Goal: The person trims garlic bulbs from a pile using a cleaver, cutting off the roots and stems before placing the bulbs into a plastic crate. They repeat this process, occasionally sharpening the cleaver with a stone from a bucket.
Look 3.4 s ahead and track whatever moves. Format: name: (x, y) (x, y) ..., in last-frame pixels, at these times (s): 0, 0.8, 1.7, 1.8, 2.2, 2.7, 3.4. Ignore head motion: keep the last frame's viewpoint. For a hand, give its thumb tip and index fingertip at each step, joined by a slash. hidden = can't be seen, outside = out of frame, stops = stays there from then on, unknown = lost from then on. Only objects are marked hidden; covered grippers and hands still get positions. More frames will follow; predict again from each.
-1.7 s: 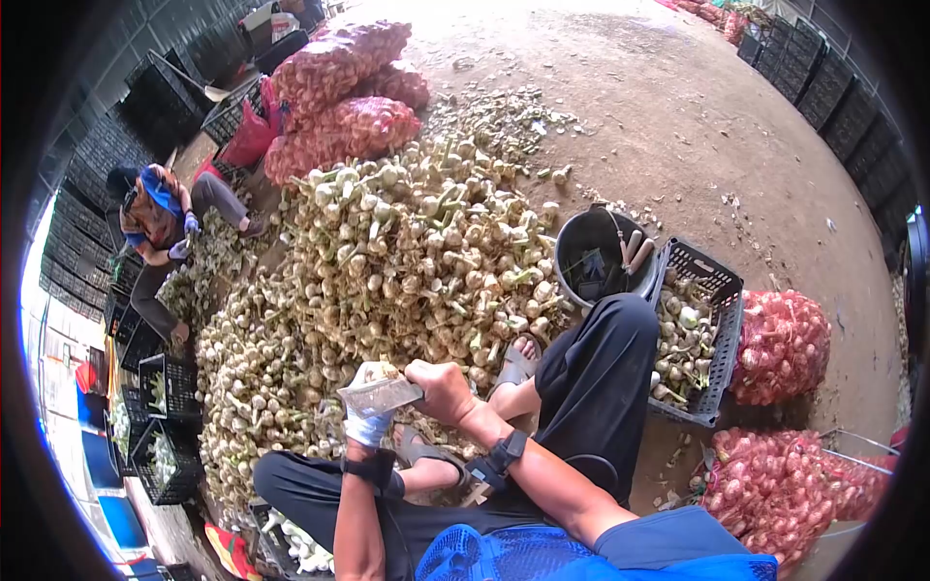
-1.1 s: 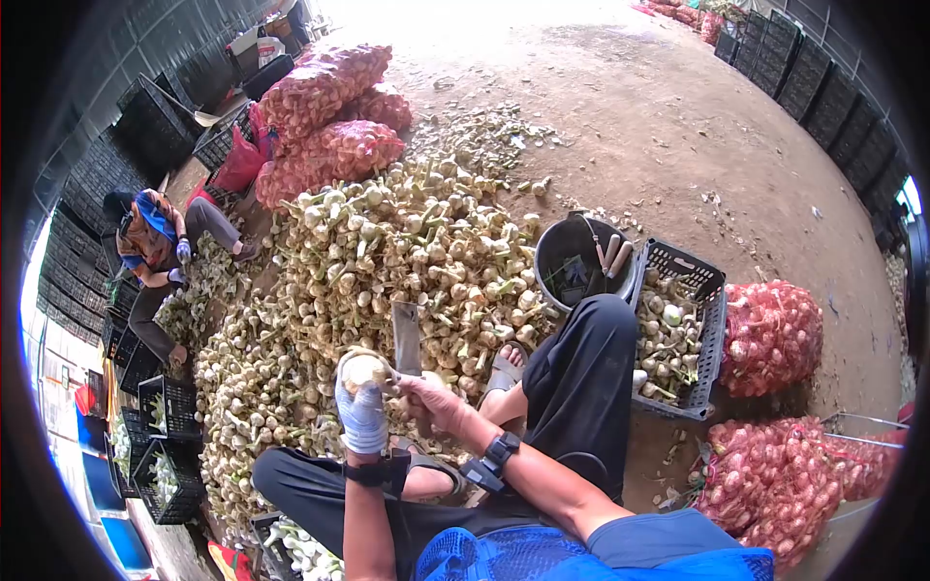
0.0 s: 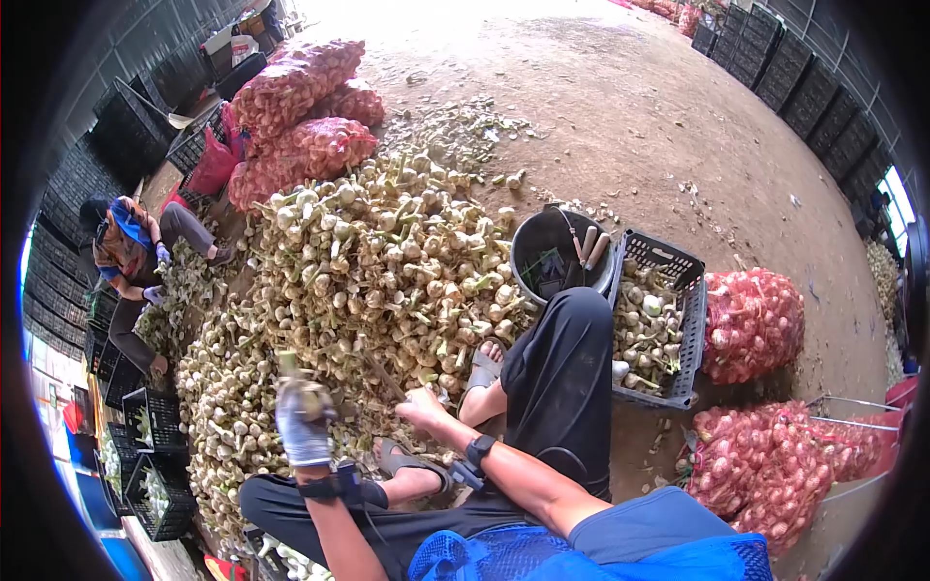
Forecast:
cleaver with wooden handle: (389, 381) (473, 290) (455, 302) (445, 303) (361, 359) (346, 412) (360, 401)
garlic bulb: hidden hidden (388, 350) (374, 333) (342, 373) (346, 387) (355, 381)
left hand: (290, 387)/(298, 378) (420, 383)/(412, 385) (395, 355)/(389, 344) (379, 343)/(373, 325) (353, 384)/(347, 359) (366, 404)/(349, 378) (377, 394)/(367, 375)
right hand: (400, 410)/(409, 413) (444, 307)/(445, 316) (430, 321)/(432, 332) (425, 326)/(426, 336) (384, 375)/(393, 363) (377, 409)/(378, 394) (382, 397)/(385, 385)

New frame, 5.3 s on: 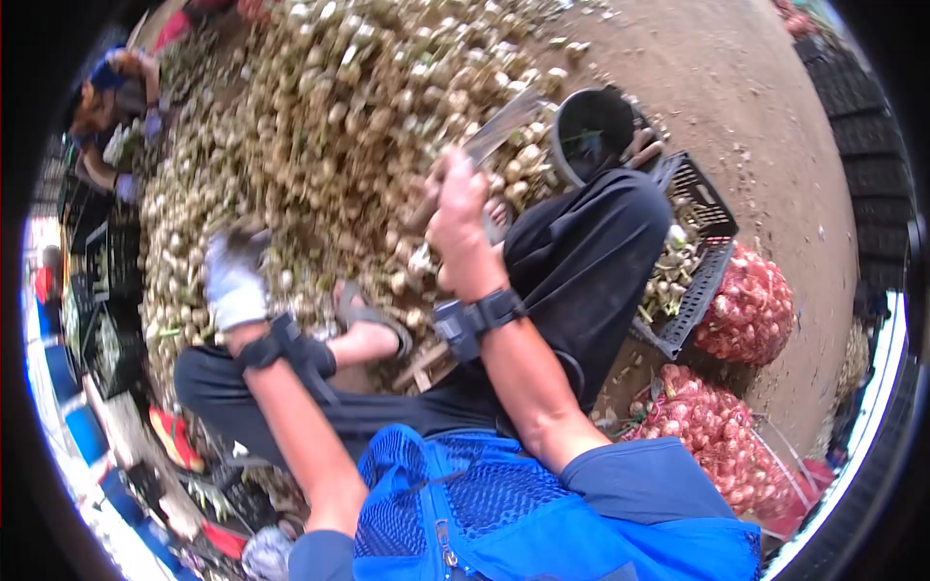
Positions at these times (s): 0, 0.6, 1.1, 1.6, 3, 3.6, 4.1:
cleaver with wooden handle: (494, 134) (503, 136) (461, 130) (316, 227) (416, 173) (332, 232) (407, 179)
garlic bulb: hidden (401, 252) (366, 186) (311, 200) (315, 221) (327, 210) (327, 223)
left hand: (226, 244)/(233, 226) (413, 259)/(392, 251) (371, 190)/(371, 183) (336, 222)/(325, 199) (346, 235)/(334, 214) (358, 234)/(349, 214) (355, 240)/(346, 216)
right hand: (449, 150)/(449, 161) (464, 145)/(460, 156) (426, 160)/(429, 175) (356, 231)/(368, 217) (406, 200)/(410, 207) (362, 243)/(370, 224) (401, 209)/(409, 206)

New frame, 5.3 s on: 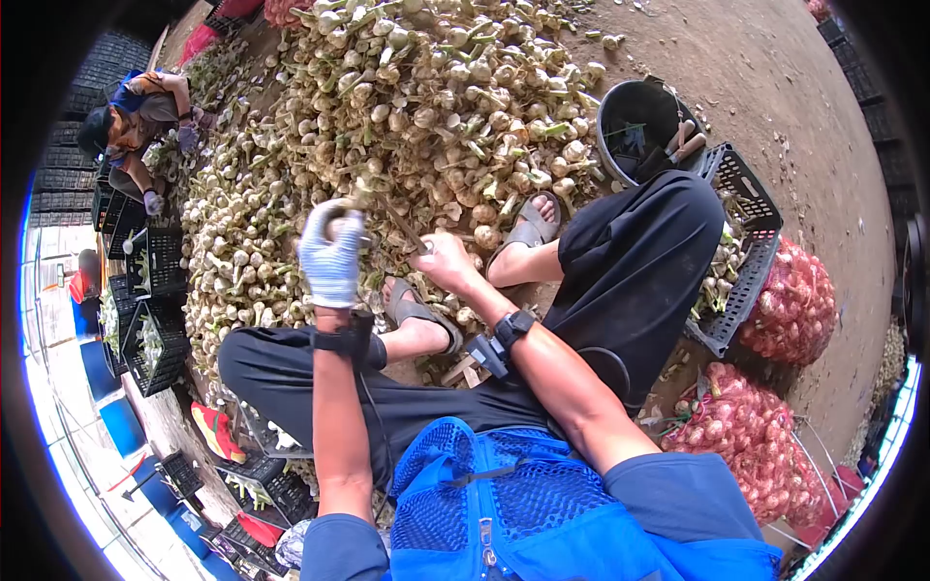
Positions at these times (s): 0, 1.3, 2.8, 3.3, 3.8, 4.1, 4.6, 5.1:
cleaver with wooden handle: (404, 228) (492, 130) (451, 172) (428, 160) (443, 191) (489, 149) (488, 153) (405, 176)
garlic bulb: hidden (426, 197) (369, 234) (339, 231) (228, 241) hidden hidden hidden
garlic bulb: hidden hidden hidden hidden hidden hidden (444, 285) (368, 189)
left hand: (344, 213)/(343, 204) (440, 203)/(419, 187) (396, 250)/(366, 206) (367, 233)/(341, 212) (216, 249)/(233, 222) (377, 238)/(370, 222) (447, 294)/(445, 274) (360, 192)/(379, 187)
right hand: (414, 252)/(421, 255) (470, 164)/(478, 180) (431, 206)/(432, 220) (401, 213)/(409, 225) (440, 231)/(446, 238) (459, 177)/(462, 188) (459, 181)/(462, 187) (427, 200)/(437, 202)

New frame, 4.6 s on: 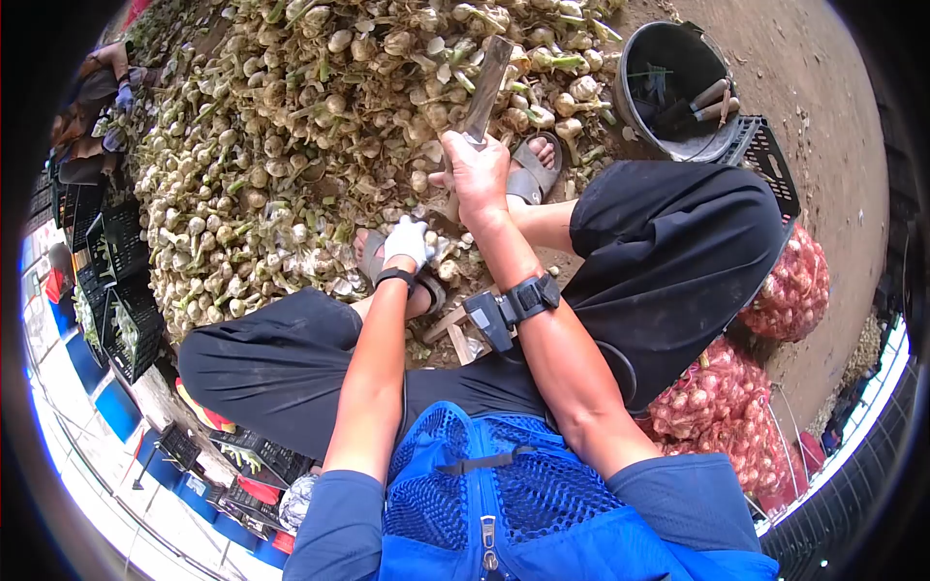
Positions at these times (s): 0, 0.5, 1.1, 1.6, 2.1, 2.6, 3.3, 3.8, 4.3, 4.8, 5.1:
cleaver with wooden handle: (485, 96) (371, 139) (326, 254) (409, 144) (403, 123) (445, 121) (547, 91) (523, 89) (321, 210) (324, 253) (387, 157)
garlic bulb: (424, 238) (321, 159) (331, 210) (301, 224) (300, 231) (121, 320) hidden hidden hidden hidden hidden
garlic bulb: hidden hidden hidden hidden hidden hidden (418, 179) (366, 139) (314, 192) (329, 204) (332, 237)
left hand: (428, 250)/(424, 225) (309, 167)/(337, 152) (354, 235)/(342, 207) (326, 238)/(318, 191) (329, 219)/(308, 200) (116, 332)/(119, 286) (433, 178)/(400, 178) (379, 149)/(359, 125) (343, 225)/(336, 193) (354, 225)/(342, 199) (367, 252)/(352, 220)
right hand: (446, 133)/(449, 141) (402, 171)/(416, 171) (366, 247)/(378, 232) (393, 189)/(400, 201) (375, 205)/(386, 212) (424, 170)/(428, 180) (493, 111)/(492, 126) (469, 116)/(470, 130) (376, 216)/(388, 200) (370, 244)/(378, 228) (416, 181)/(424, 172)

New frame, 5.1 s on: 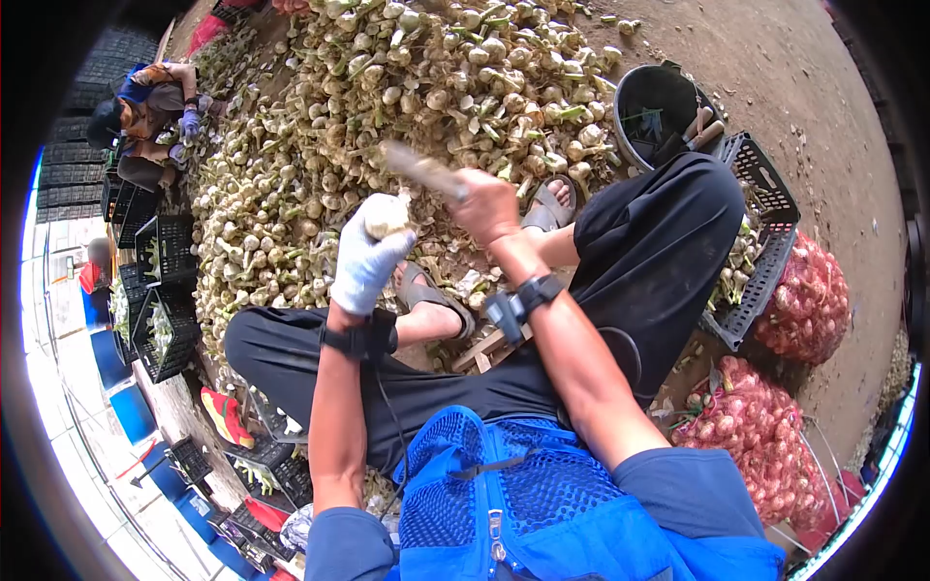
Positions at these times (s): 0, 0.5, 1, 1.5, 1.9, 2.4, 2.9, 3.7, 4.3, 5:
cleaver with wooden handle: (427, 173) (436, 151) (420, 147) (485, 112) (575, 109) (558, 113) (445, 123) (385, 228) (435, 148) (416, 172)
garlic bulb: (384, 215) (367, 192) (365, 202) (178, 280) hidden hidden hidden hidden hidden hidden
garlic bulb: hidden hidden hidden hidden hidden (482, 221) (407, 141) (375, 203) (373, 179) (372, 197)
left hand: (408, 227)/(399, 206) (395, 200)/(375, 164) (387, 195)/(376, 184) (206, 250)/(221, 223) (494, 224)/(493, 212) (505, 213)/(497, 220) (426, 150)/(423, 135) (405, 233)/(390, 192) (372, 196)/(366, 148) (385, 197)/(377, 180)
right hand: (449, 192)/(455, 186) (411, 196)/(408, 206) (419, 192)/(430, 200) (459, 154)/(462, 166) (529, 125)/(528, 135) (513, 133)/(512, 141) (464, 159)/(474, 162) (416, 219)/(425, 209) (416, 193)/(409, 202) (432, 213)/(436, 208)

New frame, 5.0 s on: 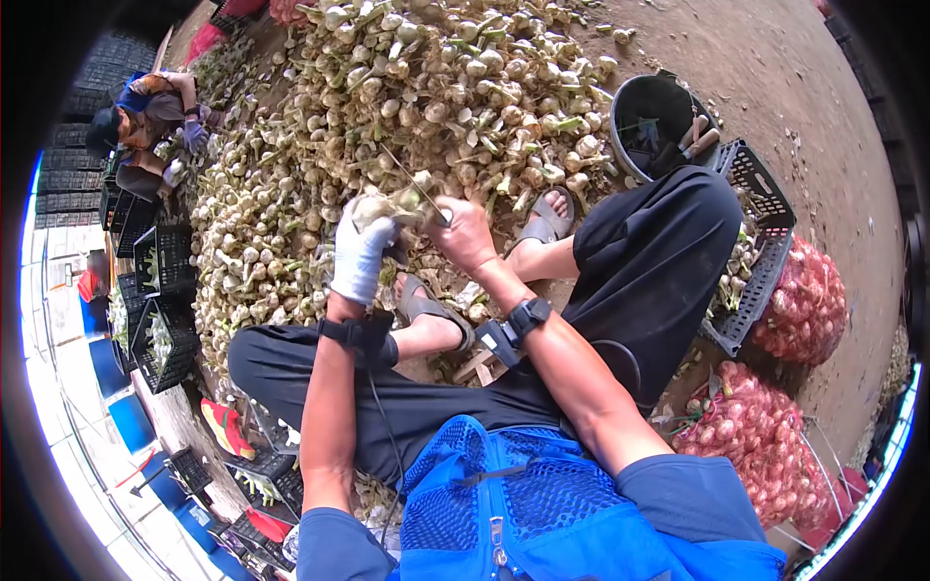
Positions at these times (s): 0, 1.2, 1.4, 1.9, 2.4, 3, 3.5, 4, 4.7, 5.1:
cleaver with wooden handle: (417, 187) (527, 169) (528, 166) (496, 153) (389, 220) (444, 174) (446, 163) (419, 166) (539, 145) (532, 152)
garlic bulb: hidden hidden hidden (444, 173) (386, 195) (387, 232) (374, 196) (366, 220) hidden hidden
left hand: (388, 214)/(379, 196) (469, 179)/(479, 168) (468, 187)/(478, 173) (462, 181)/(449, 163) (413, 223)/(396, 186) (420, 244)/(399, 209) (398, 205)/(378, 163) (386, 215)/(376, 197) (365, 185)/(356, 172) (455, 201)/(455, 175)
right hand: (433, 228)/(437, 223) (493, 183)/(495, 191) (496, 180)/(496, 188) (470, 166)/(460, 181) (427, 225)/(434, 211) (453, 209)/(463, 208) (422, 203)/(414, 214) (422, 204)/(427, 211) (502, 162)/(502, 171) (500, 170)/(496, 176)

